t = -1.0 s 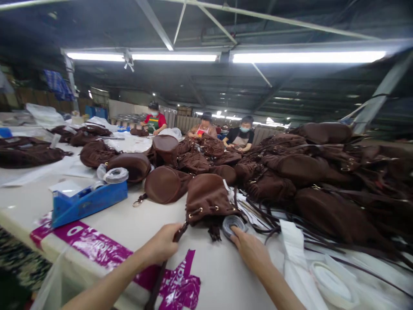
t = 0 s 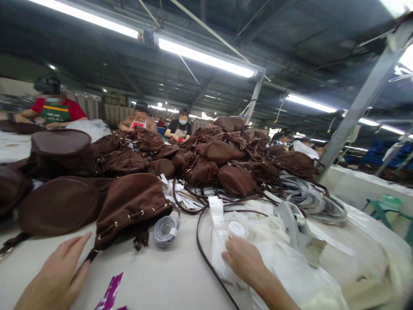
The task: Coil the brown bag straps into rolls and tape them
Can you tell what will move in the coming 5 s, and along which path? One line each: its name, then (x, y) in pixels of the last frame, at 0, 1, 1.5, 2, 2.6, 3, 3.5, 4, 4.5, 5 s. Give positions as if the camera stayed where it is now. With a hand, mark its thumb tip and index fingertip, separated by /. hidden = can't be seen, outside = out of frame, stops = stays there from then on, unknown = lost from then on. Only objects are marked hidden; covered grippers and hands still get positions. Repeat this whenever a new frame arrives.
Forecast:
brown drawstring bag with strap: (131, 207) (131, 207) (131, 207) (131, 207) (131, 207) (131, 207) (131, 207) (131, 207) (134, 210) (127, 215)
translucent plastic strap sleeve: (223, 250) (236, 254) (241, 269) outside hidden hidden hidden hidden hidden hidden
left hand: (94, 256)/(104, 233) (229, 250)/(238, 244) (229, 249)/(237, 246) outside unknown
right hand: (228, 247)/(229, 251) (244, 251)/(245, 261) unknown

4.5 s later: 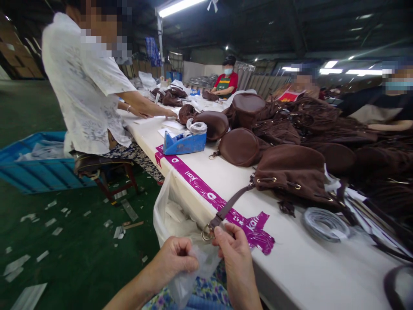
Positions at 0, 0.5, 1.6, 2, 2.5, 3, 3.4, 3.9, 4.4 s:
translucent plastic strap sleeve: (194, 271) (191, 283) (201, 283) (203, 282) (204, 283) (208, 275) (209, 270) (218, 267) (228, 249)
left hand: (202, 267)/(190, 264) (207, 272)/(193, 268) (214, 273)/(204, 270) (213, 274)/(207, 274) (220, 269)/(214, 274) (226, 249)/(222, 260) (225, 241)/(224, 257) (238, 245)/(236, 238) (242, 217)/(232, 225)
right hand: (217, 227)/(223, 226) (215, 239)/(214, 234) (218, 245)/(219, 235) (219, 246)/(219, 237) (221, 248)/(220, 239) (227, 236)/(223, 242) (223, 237)/(224, 248) (229, 248)/(226, 249) (236, 235)/(236, 248)

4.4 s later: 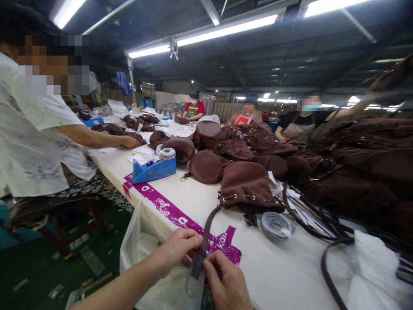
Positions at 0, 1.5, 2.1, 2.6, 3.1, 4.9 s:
translucent plastic strap sleeve: (196, 277) (228, 226) (207, 225) (208, 229) (236, 240) (286, 206)
left hand: (205, 239)/(200, 249) (231, 198)/(230, 212) (211, 223)/(213, 221) (219, 207)/(223, 212) (237, 194)/(243, 199) (286, 206)/(286, 223)
right hand: (203, 259)/(205, 274) (234, 196)/(233, 203) (221, 187)/(219, 195) (217, 189)/(215, 197) (234, 251)/(227, 255) (283, 209)/(277, 200)

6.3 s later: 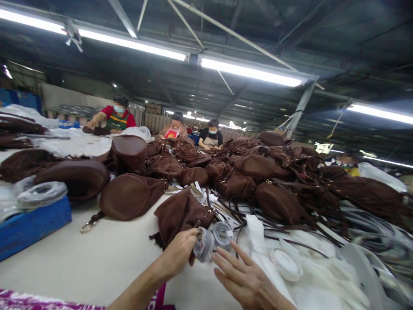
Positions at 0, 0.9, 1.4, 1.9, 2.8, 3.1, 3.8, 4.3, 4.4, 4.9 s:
brown drawstring bag with strap: (182, 218) (171, 214) (172, 213) (173, 212) (179, 212) stops
translucent plastic strap sleeve: (204, 245) hidden hidden (183, 253) (208, 255) (210, 252) (213, 257) (212, 254) (212, 254) (214, 257)
beige paper strip: hidden hidden hidden (205, 194) (232, 278) (229, 299) (225, 294) (231, 304) (229, 300) (223, 289)
left hand: (201, 240)/(202, 251) (174, 249)/(177, 259) unknown
right hand: (226, 273)/(212, 268) (177, 257)/(176, 255) (206, 203)/(207, 206) (209, 201)/(210, 207) (227, 279)/(233, 280) (223, 295)/(223, 281) (219, 268)/(224, 269) (219, 278)/(214, 267) (218, 273)/(214, 263) (212, 265)/(219, 264)

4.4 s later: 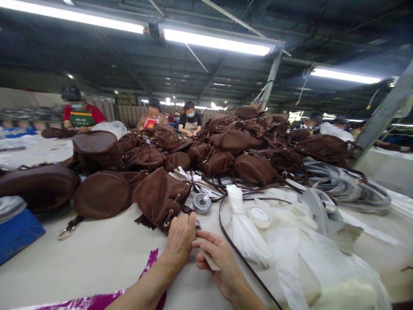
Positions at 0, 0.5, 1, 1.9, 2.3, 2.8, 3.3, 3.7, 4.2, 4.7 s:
translucent plastic strap sleeve: (197, 227) (198, 228) (198, 229) (198, 231) (197, 234) (198, 229) (202, 231) (199, 223) (195, 218) (190, 215)
beige paper strip: (210, 257) (206, 251) (201, 247) (197, 227) (205, 210) (221, 223) (231, 241) (228, 231) (200, 207) (221, 221)
left hand: (188, 225)/(193, 217) (190, 231)/(196, 220) (190, 235)/(198, 227) (192, 235)/(198, 230) (191, 234)/(198, 232) (190, 229)/(198, 218) (197, 228)/(204, 213) (197, 229)/(199, 223) (196, 221)/(198, 224) (192, 218)/(193, 220)
right hand: (198, 240)/(197, 234) (194, 236)/(203, 233) (194, 236)/(194, 223) (200, 208)/(204, 216) (209, 190)/(211, 198) (214, 202)/(215, 201) (199, 226)/(202, 224) (204, 226)/(204, 221) (200, 219)/(201, 213) (196, 215)/(199, 208)

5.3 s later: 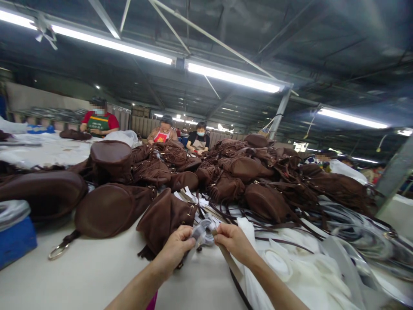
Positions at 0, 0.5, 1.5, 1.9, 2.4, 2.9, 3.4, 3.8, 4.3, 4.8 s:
beige paper strip: (229, 258) (229, 273) (222, 271) (216, 274) (216, 273) (215, 272) (211, 272) (210, 274) (218, 239) (215, 230)
left hand: (196, 242)/(201, 243) (196, 240)/(198, 243) (202, 241)/(199, 245) (199, 237)/(197, 239) (198, 234)/(197, 236) (198, 235)/(196, 237) (197, 235)/(197, 237) (198, 235)/(195, 237) (200, 237)/(196, 241) (200, 237)/(195, 242)
right hand: (215, 239)/(219, 242) (207, 248)/(208, 251) (209, 247)/(217, 251) (205, 248)/(203, 233) (206, 247)/(206, 232) (205, 247)/(202, 240) (209, 241)/(207, 239) (213, 248)/(205, 250) (220, 228)/(218, 232) (217, 231)/(219, 233)

